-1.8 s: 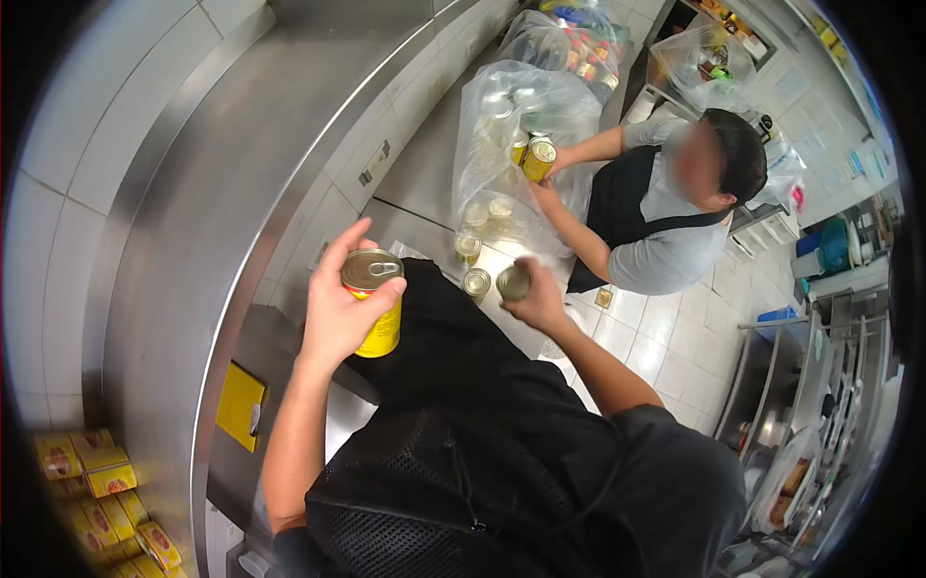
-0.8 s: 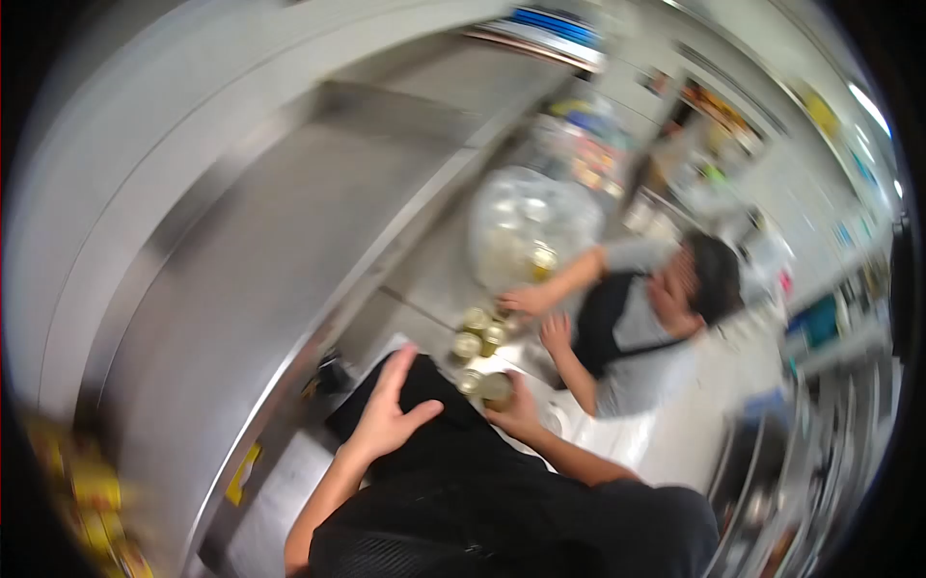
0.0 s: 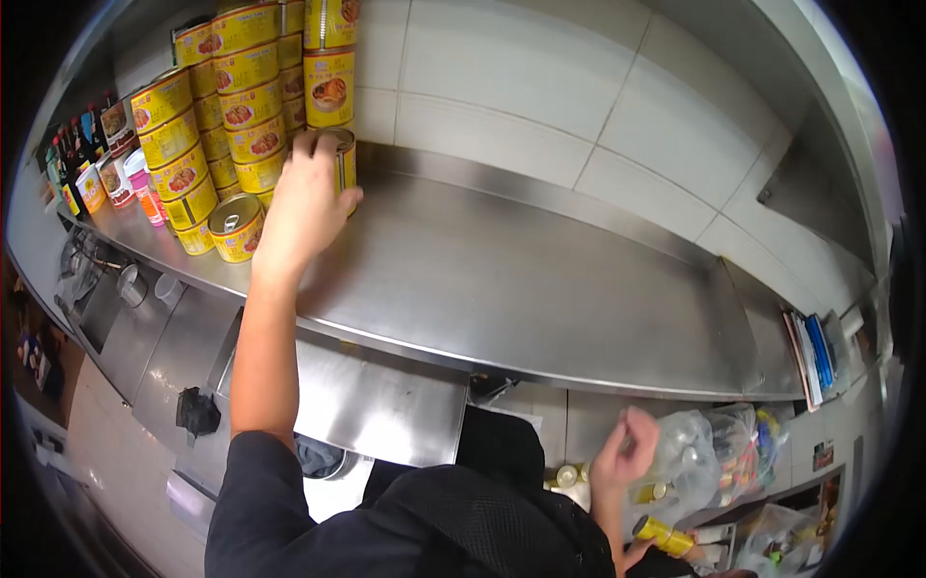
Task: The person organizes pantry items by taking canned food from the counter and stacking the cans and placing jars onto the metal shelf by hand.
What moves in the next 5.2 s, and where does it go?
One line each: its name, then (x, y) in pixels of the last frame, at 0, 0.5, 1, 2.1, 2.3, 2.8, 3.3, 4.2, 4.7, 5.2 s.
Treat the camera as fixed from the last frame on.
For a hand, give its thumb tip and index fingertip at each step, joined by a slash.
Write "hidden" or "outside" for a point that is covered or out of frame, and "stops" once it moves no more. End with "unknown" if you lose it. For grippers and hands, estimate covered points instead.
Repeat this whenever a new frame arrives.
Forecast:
tall yellow can: (336, 162) (586, 299) (622, 317) (616, 463) (578, 493) (542, 529) hidden hidden hidden (544, 494)
tall yellow can: (331, 22) (331, 22) (331, 22) (319, 16) (323, 17) (335, 22) (347, 27) (484, 183) (620, 345) (591, 316)
tall yellow can: (330, 88) (330, 88) (330, 88) (327, 89) (376, 98) (408, 106) (358, 109) (525, 336) (604, 505) (548, 526)
left hand: (347, 176)/(331, 136) (402, 236)/(379, 148) (190, 101)/(133, 111) (374, 81)/(338, 43) (453, 154)/(429, 99) (469, 194)/(447, 137) (418, 92)/(386, 47) (545, 283)/(488, 191) (627, 405)/(629, 329) (598, 382)/(602, 309)
right hand: (626, 421)/(629, 414) (566, 329)/(639, 255) (613, 334)/(675, 279) (612, 480)/(691, 440) (585, 501)/(640, 487) (544, 531)/(568, 530) (575, 486)/(598, 480) (537, 391)/(608, 312) (593, 503)/(640, 494) (547, 525)/(570, 526)

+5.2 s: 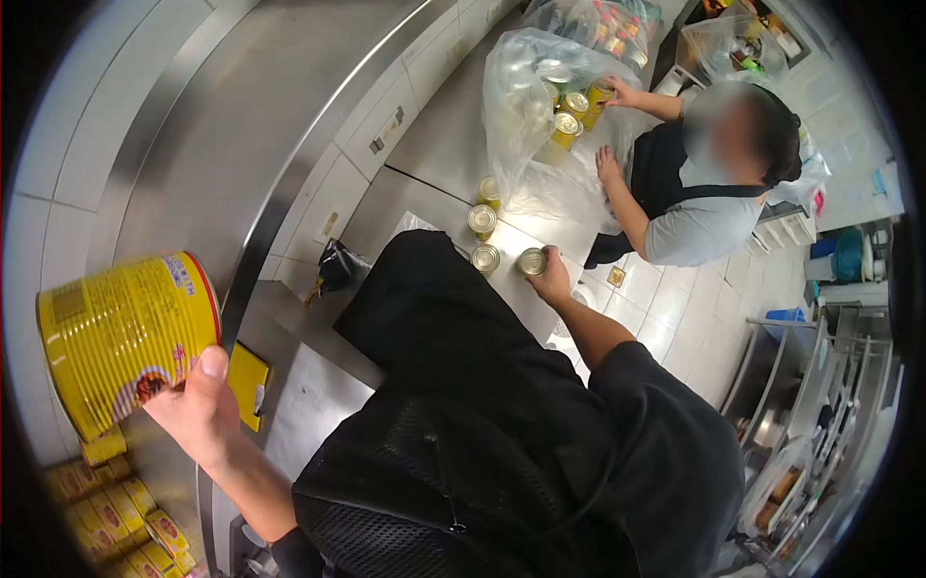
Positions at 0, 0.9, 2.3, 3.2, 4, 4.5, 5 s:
tall yellow can: (130, 340) (526, 267) hidden hidden hidden hidden hidden
tall yellow can: (532, 263) (513, 235) hidden hidden hidden hidden hidden
tall yellow can: (104, 447) (104, 447) (104, 447) (104, 447) (109, 442) (111, 445) (192, 501)
left hand: (202, 347)/(142, 287) (267, 343)/(218, 311) (156, 460)/(140, 442) (143, 459)/(126, 448) (108, 463)/(65, 459) (125, 482)/(110, 482) (138, 468)/(118, 454)
right hand: (529, 268)/(544, 243) (510, 277)/(539, 248) (267, 136)/(258, 102) (266, 133)/(253, 105) (265, 131)/(252, 107) (122, 462)/(70, 448) (198, 533)/(111, 481)

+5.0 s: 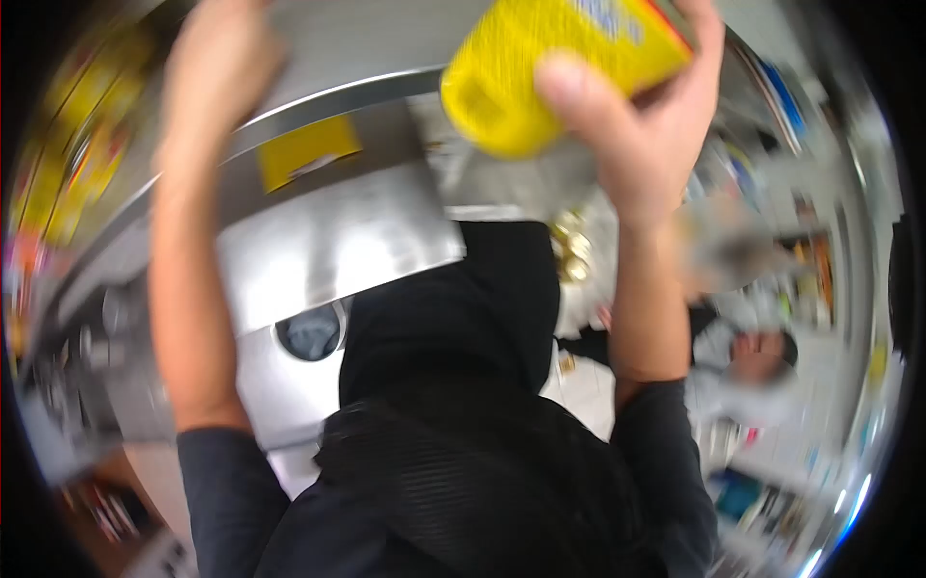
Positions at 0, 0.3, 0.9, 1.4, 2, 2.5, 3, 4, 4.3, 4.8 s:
tall yellow can: (561, 65) (595, 308) (541, 311) hidden hidden hidden hidden hidden hidden hidden
short yellow can: (98, 150) (98, 150) (98, 150) (98, 150) (91, 157) (141, 122) hidden hidden hidden (626, 258)
stack of short yellow cans: hidden hidden hidden hidden hidden hidden (144, 9) hidden (189, 17) (627, 305)
left hand: (241, 19)/outside (257, 16)/outside (265, 24)/outside unknown
right hand: (543, 70)/outside (584, 306)/(618, 289) (545, 313)/(566, 303) (569, 223)/(570, 217) (95, 224)/(73, 152) (132, 162)/(141, 90) unknown

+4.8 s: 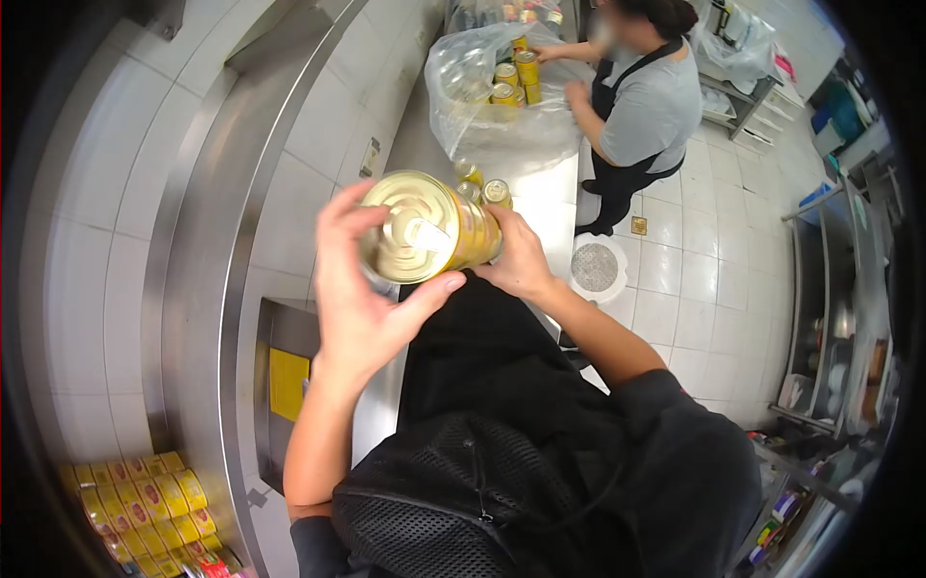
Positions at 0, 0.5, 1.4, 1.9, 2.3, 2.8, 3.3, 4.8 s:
short yellow can: (412, 227) (468, 242) (498, 257) (502, 247) (464, 204) hidden hidden hidden
stack of short yellow cans: (470, 234) (502, 254) (504, 265) (507, 256) (477, 215) hidden hidden hidden
left hand: (452, 272)/(382, 203) (486, 266)/(463, 214) (273, 176)/(254, 123) (286, 173)/(253, 124) (273, 176)/(251, 128) (269, 172)/(241, 137) (274, 172)/(252, 128) (275, 165)/(253, 124)
right hand: (474, 255)/(488, 203) (506, 271)/(521, 236) (503, 262)/(519, 235) (502, 262)/(520, 234) (464, 219)/(469, 187) (512, 226)/(525, 195) (570, 252)/(585, 278) (513, 280)/(527, 253)

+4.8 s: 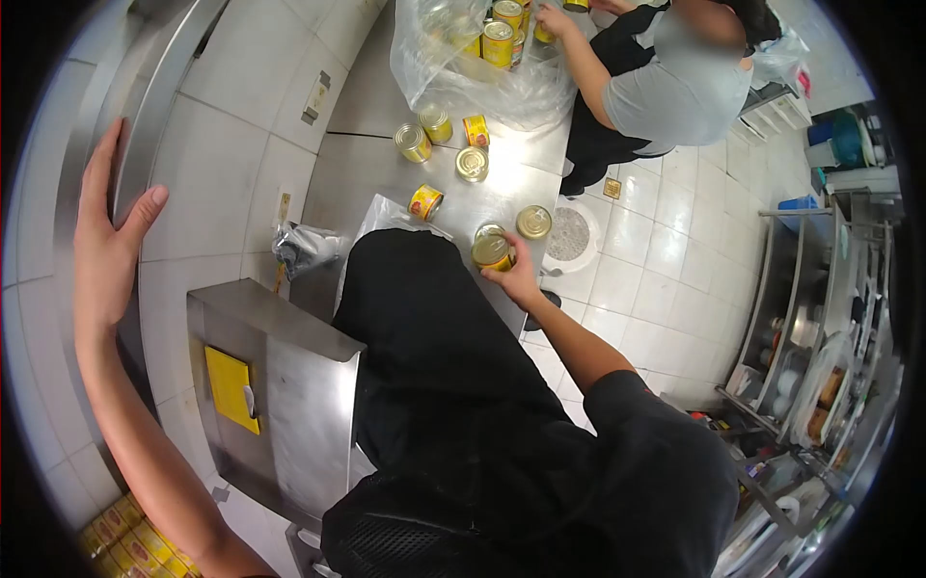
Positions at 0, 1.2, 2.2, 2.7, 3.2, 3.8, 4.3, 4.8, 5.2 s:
stack of short yellow cans: hidden hidden (134, 562) (134, 560) (111, 527) (65, 468) (40, 388) (288, 45) (542, 292)
right hand: (481, 268)/(501, 234) (470, 216)/(499, 188) (502, 70)/(503, 65) (169, 425)/(159, 427) (156, 522)/(113, 489) (160, 519)/(104, 463) (105, 412)/(125, 408) (317, 218)/(244, 204) (532, 260)/(506, 263)

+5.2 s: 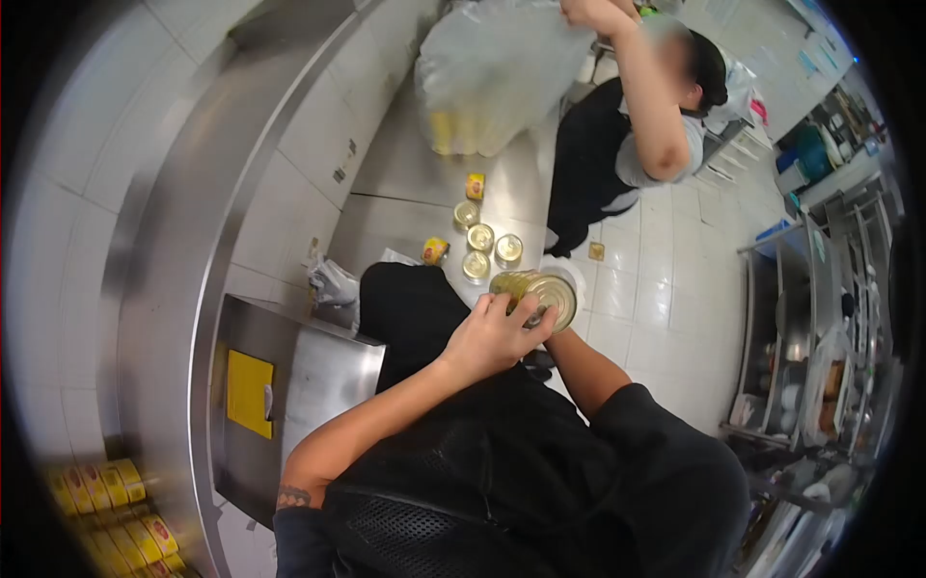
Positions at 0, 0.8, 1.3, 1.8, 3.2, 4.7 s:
stack of short yellow cans: (535, 298) (516, 339) (499, 292) (469, 228) stops
stack of short yellow cans: (95, 487) (95, 487) (95, 487) (95, 487) (64, 451) (43, 364)
left hand: (522, 328)/(552, 306) (527, 365)/(532, 329) (506, 322)/(499, 288) (332, 381)/(314, 359) (69, 436)/(72, 483) unknown
right hand: (525, 271)/(505, 275) (526, 313)/(508, 318) (512, 280)/(494, 273) (507, 246)/(501, 262) (355, 297)/(354, 293) (166, 360)/(180, 379)

